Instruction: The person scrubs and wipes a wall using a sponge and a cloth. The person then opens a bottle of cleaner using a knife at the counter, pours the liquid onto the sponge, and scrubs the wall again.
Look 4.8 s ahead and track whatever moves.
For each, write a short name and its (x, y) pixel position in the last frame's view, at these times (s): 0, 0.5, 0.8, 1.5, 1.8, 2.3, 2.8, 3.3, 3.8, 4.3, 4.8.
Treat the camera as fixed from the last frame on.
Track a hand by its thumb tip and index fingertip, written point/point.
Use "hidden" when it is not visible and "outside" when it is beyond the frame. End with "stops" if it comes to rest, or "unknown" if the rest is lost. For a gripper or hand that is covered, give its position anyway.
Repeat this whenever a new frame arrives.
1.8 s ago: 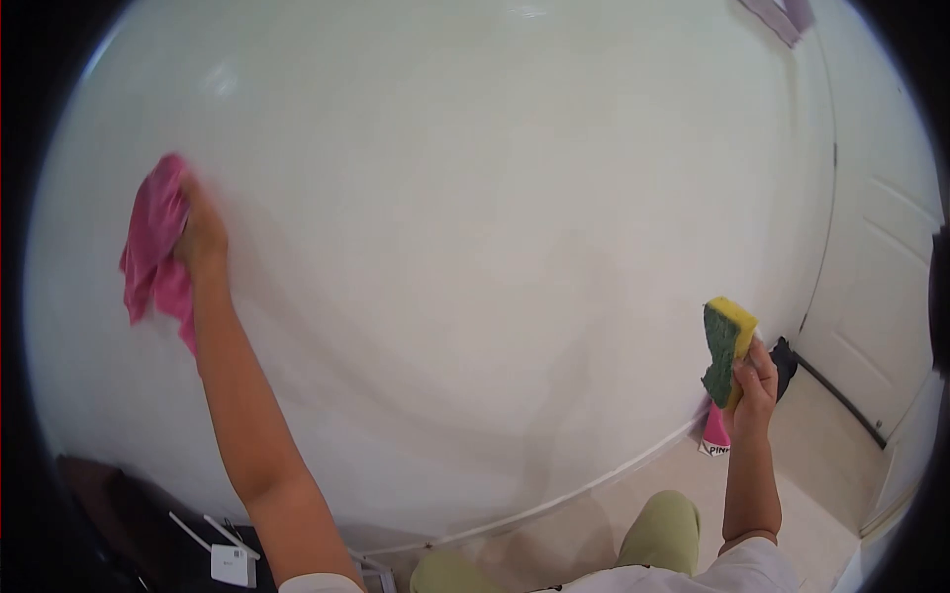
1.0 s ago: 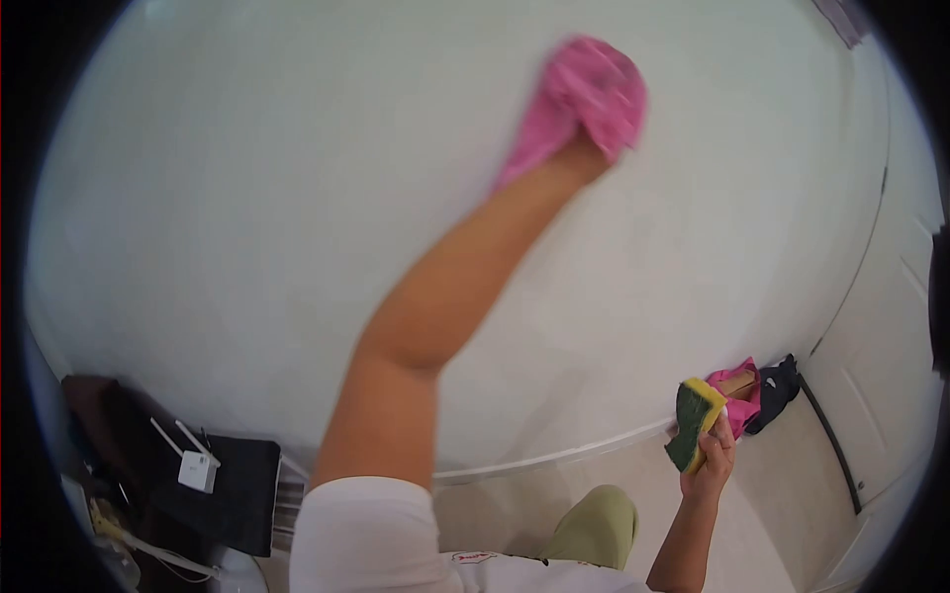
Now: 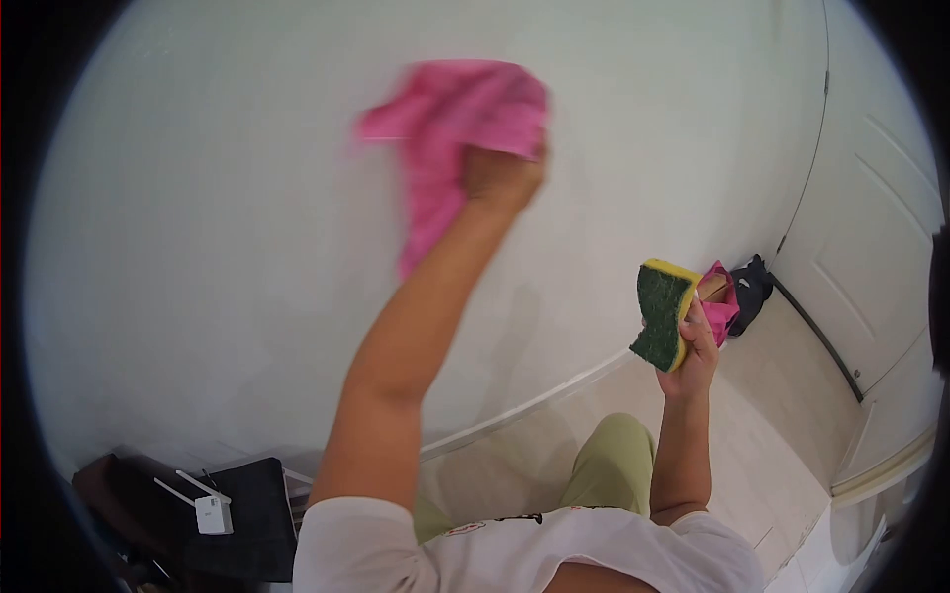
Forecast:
pink cloth: (453, 126) (222, 196) (193, 230) (205, 220) (209, 214) (223, 201) (217, 205) (210, 207) (305, 216) (294, 220) (302, 218)
yellow and green sponge: (663, 314) (646, 139) (465, 182) (619, 113) (492, 119) (404, 154) (521, 112) (690, 138) (714, 116) (733, 62) outside
left hand: (543, 129)/(520, 111) (263, 159)/(242, 148) (236, 180)/(229, 181) (251, 171)/(250, 173) (259, 165)/(256, 166) (270, 157)/(269, 157) (272, 160)/(264, 158) (269, 159)/(257, 160) (368, 184)/(345, 166) (354, 186)/(331, 168) (372, 186)/(351, 170)
right hand: (683, 323)/(673, 275) (657, 140)/(660, 101) (449, 215)/(437, 194) (600, 135)/(604, 119) (474, 148)/(479, 116) (392, 201)/(378, 161) (508, 144)/(521, 123) (679, 145)/(691, 136) (708, 119)/(717, 111) (726, 69)/(724, 54) outside

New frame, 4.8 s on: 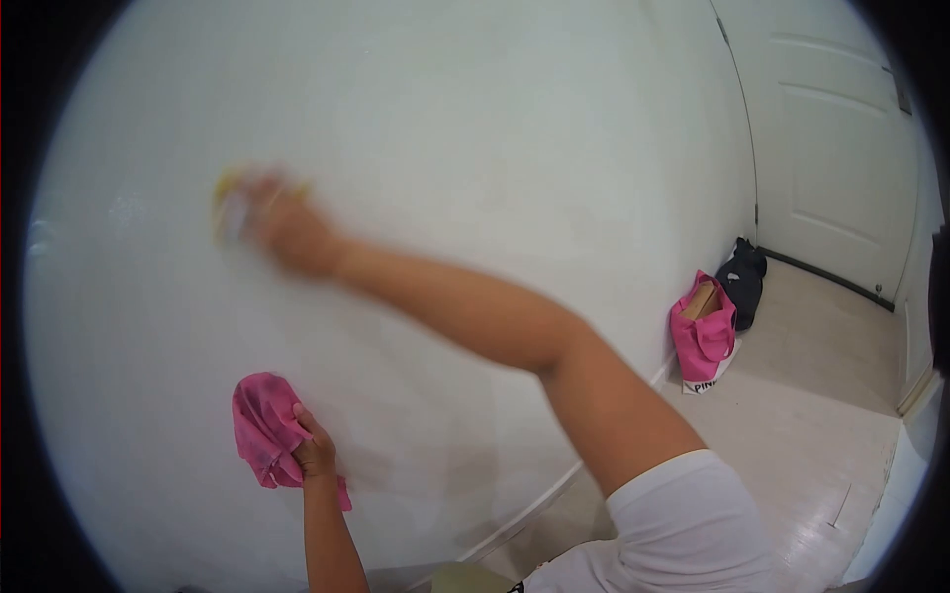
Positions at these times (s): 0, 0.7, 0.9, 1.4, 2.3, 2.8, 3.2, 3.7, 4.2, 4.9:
pink cloth: (269, 428) (264, 441) (217, 460) (137, 398) (424, 253) (306, 383) stops
yellow and green sponge: (252, 202) (137, 302) (133, 280) (628, 164) (590, 132) (524, 8) (519, 15) (469, 39) (525, 21) (542, 21)
left hand: (298, 399)/(289, 389) (285, 416)/(276, 396) (221, 437)/(211, 429) (131, 339)/(124, 349) (465, 226)/(447, 201) (331, 357)/(295, 344) (336, 355)/(298, 342) (337, 354)/(305, 340) (343, 356)/(312, 340) (340, 351)/(299, 333)
right hand: (259, 227)/(242, 214) (142, 318)/(126, 298) (144, 299)/(128, 290) (629, 165)/(625, 146) (596, 159)/(584, 141) (514, 20)/outside (509, 22)/(504, 13) (473, 50)/(462, 31) (521, 33)/(513, 22) (514, 30)/(503, 4)

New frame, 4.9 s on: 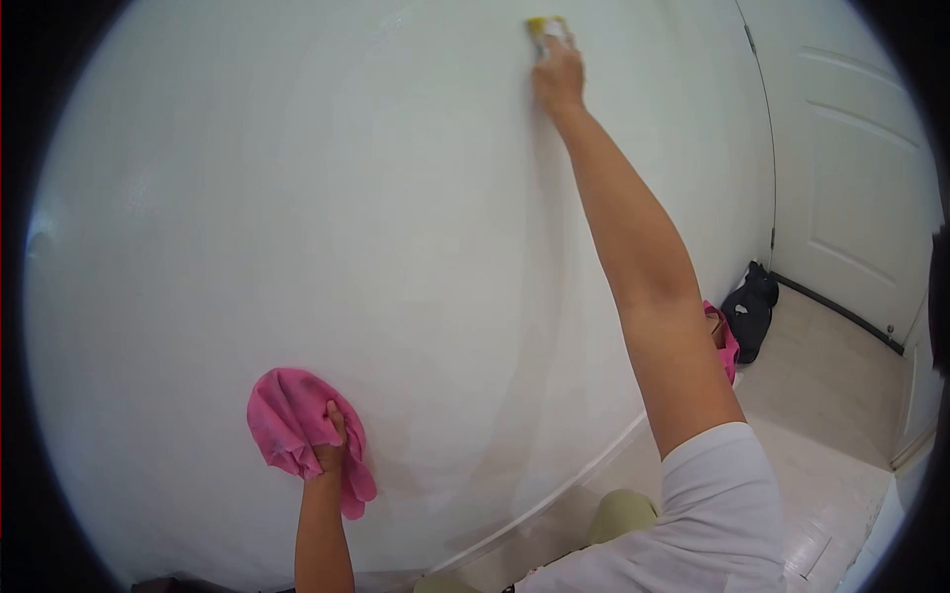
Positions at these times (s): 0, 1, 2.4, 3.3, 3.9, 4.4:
pink cloth: (300, 424) (297, 425) (293, 427) (286, 108) (543, 324) (296, 584)
yellow and green sponge: (549, 39) (477, 271) (601, 85) (722, 333) (642, 450) (635, 454)
left hand: (331, 399)/(291, 379) (323, 399)/(310, 397) (322, 402)/(279, 384) (339, 43)/(276, 44) (527, 314)/(503, 281) (317, 503)/(288, 497)
right hand: (516, 49)/(503, 17) (483, 295)/(462, 269) (587, 93)/(590, 65) (727, 344)/(726, 325) (648, 454)/(643, 434) (649, 458)/(636, 432)

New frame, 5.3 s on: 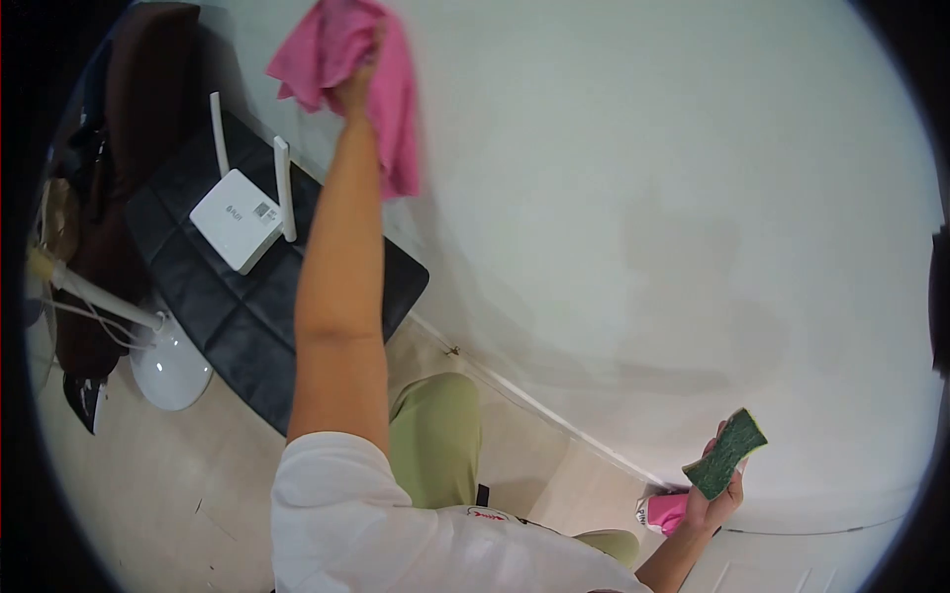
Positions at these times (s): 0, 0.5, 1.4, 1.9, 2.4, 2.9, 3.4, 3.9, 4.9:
pink cloth: (350, 67) (353, 167) (445, 158) (595, 280) (499, 307) (501, 310) (522, 331) (518, 340) (509, 343)
yellow and green sponge: (724, 452) (724, 441) (728, 443) (739, 433) (656, 253) (636, 308) (658, 255) (612, 198) (724, 223)
left hand: (414, 74)/(391, 67) (403, 161)/(389, 166) (511, 188)/(490, 194) (623, 277)/(609, 243) (511, 274)/(503, 266) (516, 277)/(513, 270) (524, 293)/(524, 285) (521, 303)/(516, 301) (498, 295)/(501, 285)
right hand: (731, 464)/(747, 424) (731, 451)/(733, 414) (742, 447)/(734, 413) (758, 433)/(741, 403) (642, 284)/(638, 262) (628, 313)/(620, 291) (646, 277)/(643, 252) (591, 225)/(591, 207) (629, 171)/(630, 165)

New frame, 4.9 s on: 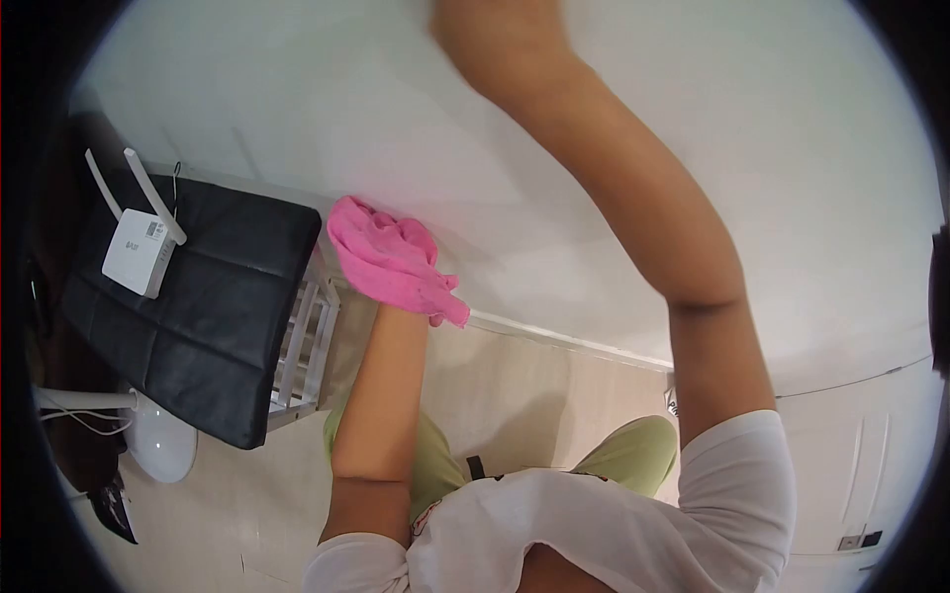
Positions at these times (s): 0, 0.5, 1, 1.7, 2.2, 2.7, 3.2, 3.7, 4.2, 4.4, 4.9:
pink cloth: (389, 259) (392, 263) (393, 255) (398, 259) (398, 254) (397, 256) (393, 255) (380, 270) (489, 348) (495, 346) (464, 315)
yellow and green sponge: (601, 34) (687, 52) (604, 228) (437, 158) (482, 149) (572, 166) (728, 182) (478, 216) (477, 245) (608, 98) (697, 110)
left hand: (359, 208)/(367, 196) (366, 207)/(387, 207) (372, 211)/(387, 204) (380, 218)/(391, 208) (388, 219)/(398, 210) (385, 220)/(396, 209) (379, 223)/(390, 210) (360, 231)/(373, 216) (492, 309)/(506, 307) (499, 309)/(514, 308) (475, 277)/(490, 273)
right hand: (432, 4)/outside (689, 86)/(693, 64) (588, 248)/(587, 234) (431, 198)/(426, 180) (453, 191)/(444, 171) (549, 189)/(547, 167) (710, 191)/(726, 164) (466, 242)/(457, 229) (468, 267)/(460, 259) (514, 132)/(496, 107) (826, 116)/(836, 87)

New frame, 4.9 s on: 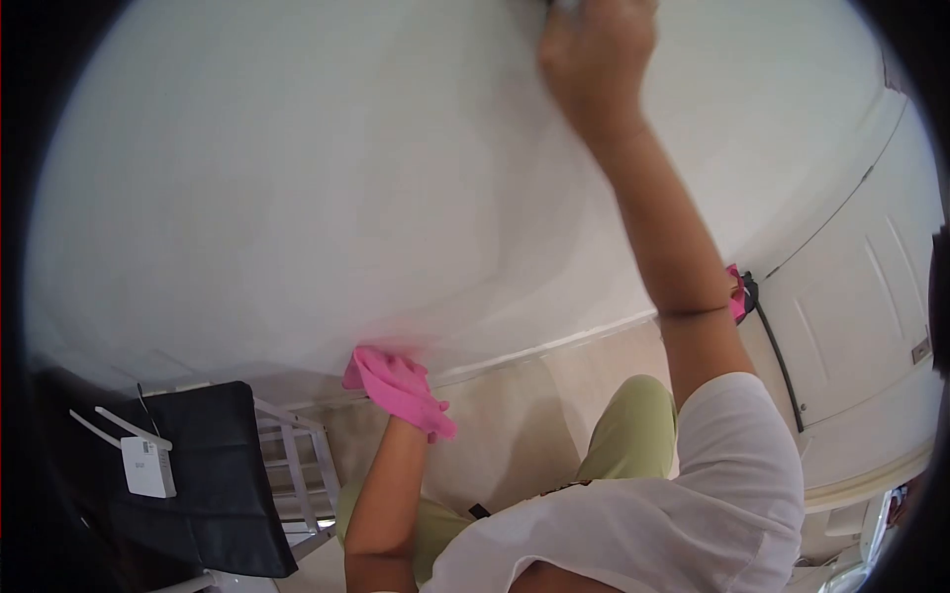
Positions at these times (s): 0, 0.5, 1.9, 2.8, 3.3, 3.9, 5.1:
pink cloth: (396, 388) (348, 391) (283, 285) (414, 223) (418, 228) (422, 226) (398, 238)
yellow and green sponge: (430, 107) (523, 60) (595, 95) (608, 240) (647, 198) (604, 257) (693, 214)
left hand: (386, 353)/(400, 340) (345, 352)/(342, 344) (311, 239)/(304, 243) (444, 192)/(429, 194) (446, 194)/(429, 197) (451, 194)/(432, 192) (421, 196)/(397, 195)
right hand: outside (536, 106)/(529, 100) (594, 131)/(591, 115) (601, 247)/(607, 232) (647, 217)/(657, 201) (608, 261)/(610, 247) (684, 225)/(689, 218)

